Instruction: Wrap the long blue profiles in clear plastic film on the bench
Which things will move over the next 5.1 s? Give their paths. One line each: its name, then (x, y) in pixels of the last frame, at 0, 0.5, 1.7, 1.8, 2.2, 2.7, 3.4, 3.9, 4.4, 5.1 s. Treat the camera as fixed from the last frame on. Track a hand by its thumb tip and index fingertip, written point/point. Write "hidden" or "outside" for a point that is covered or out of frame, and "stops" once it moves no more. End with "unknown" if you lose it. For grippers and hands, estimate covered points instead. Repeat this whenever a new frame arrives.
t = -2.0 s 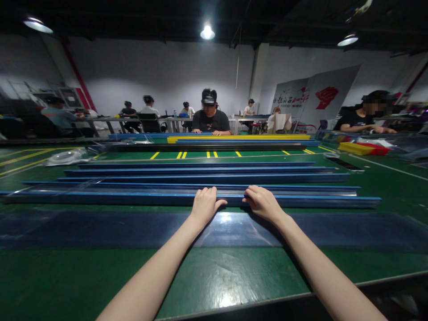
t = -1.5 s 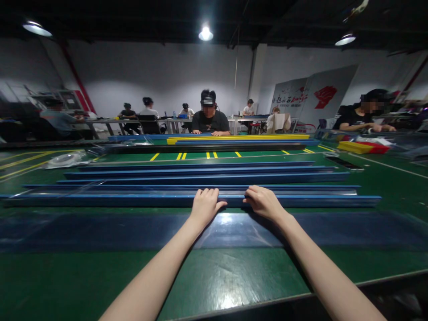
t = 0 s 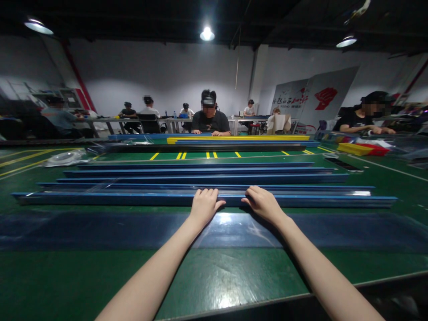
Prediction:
long blue channel profile in clear film: (204, 196) (207, 196) (221, 196) stops
right hand: (243, 198)/(246, 199) (247, 197)/(250, 199) (251, 199)/(257, 201) stops

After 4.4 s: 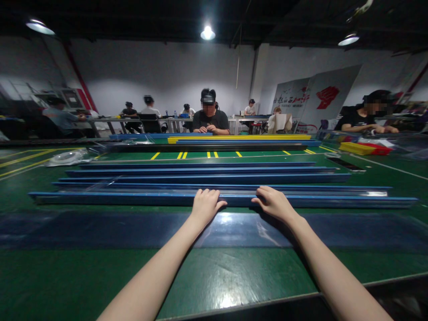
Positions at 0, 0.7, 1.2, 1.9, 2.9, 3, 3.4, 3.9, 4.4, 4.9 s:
long blue channel profile in clear film: (222, 196) (222, 196) (222, 196) (222, 196) (221, 197) (221, 197) (233, 196) (236, 196) (237, 197) (241, 196)
right hand: (253, 198)/(259, 201) (253, 198)/(259, 201) (253, 198)/(259, 201) (253, 198)/(259, 201) (241, 197)/(246, 200) (242, 198)/(246, 200) (254, 197)/(257, 200) (252, 198)/(257, 200) (240, 199)/(244, 199) (246, 198)/(249, 199)

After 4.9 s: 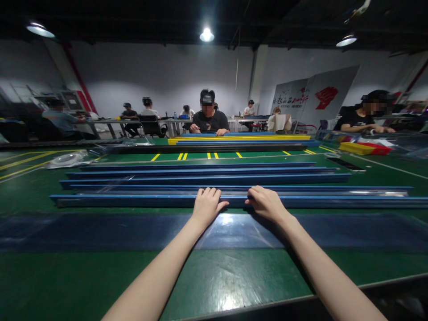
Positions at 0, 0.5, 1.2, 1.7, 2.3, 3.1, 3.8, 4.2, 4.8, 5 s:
long blue channel profile in clear film: (242, 197) (253, 198) (253, 198) (253, 198) (253, 198) (253, 198) stops
right hand: (247, 199)/(250, 200) (259, 199)/(263, 200) (250, 200)/(257, 201) (250, 200)/(257, 202) (251, 200)/(257, 201) (251, 200)/(257, 202) (251, 200)/(257, 202) (250, 200)/(258, 202) (246, 200)/(251, 200) (240, 202)/(243, 198)

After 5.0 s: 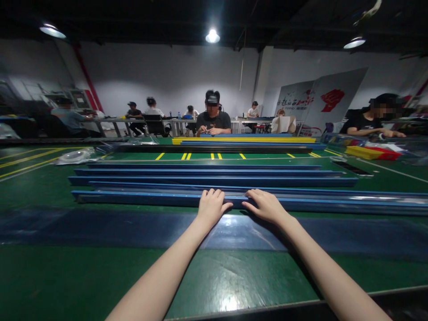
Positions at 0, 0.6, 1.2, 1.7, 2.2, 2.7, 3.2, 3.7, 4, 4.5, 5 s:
long blue channel profile in clear film: (260, 199) (261, 200) (262, 199) (264, 199) (264, 199) (266, 200) (280, 200) (280, 201) (279, 201) (290, 201) (291, 201)
left hand: (232, 205)/(223, 200) (231, 204)/(223, 199) (224, 201)/(220, 200) (222, 201)/(218, 199) (221, 200)/(216, 200) (224, 202)/(217, 200) (221, 204)/(214, 200) stops
right hand: (244, 203)/(246, 200) (235, 200)/(240, 200) (240, 201)/(241, 202) (241, 201)/(241, 202) (240, 200)/(241, 202) (244, 200)/(244, 202) (258, 200)/(260, 203) (241, 201)/(245, 200) (241, 200)/(245, 201) (253, 199)/(257, 202) (245, 201)/(250, 202)

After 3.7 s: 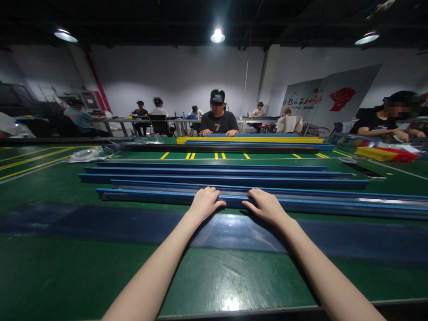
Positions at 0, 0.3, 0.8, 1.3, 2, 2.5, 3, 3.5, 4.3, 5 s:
long blue channel profile in clear film: (285, 202) (284, 202) (295, 202) (297, 202) stops
right hand: (244, 201)/(248, 201) (244, 200)/(248, 201) (257, 199)/(261, 203) (248, 201)/(253, 202) (253, 200)/(259, 204) (253, 200)/(258, 203) (252, 200)/(253, 200) stops

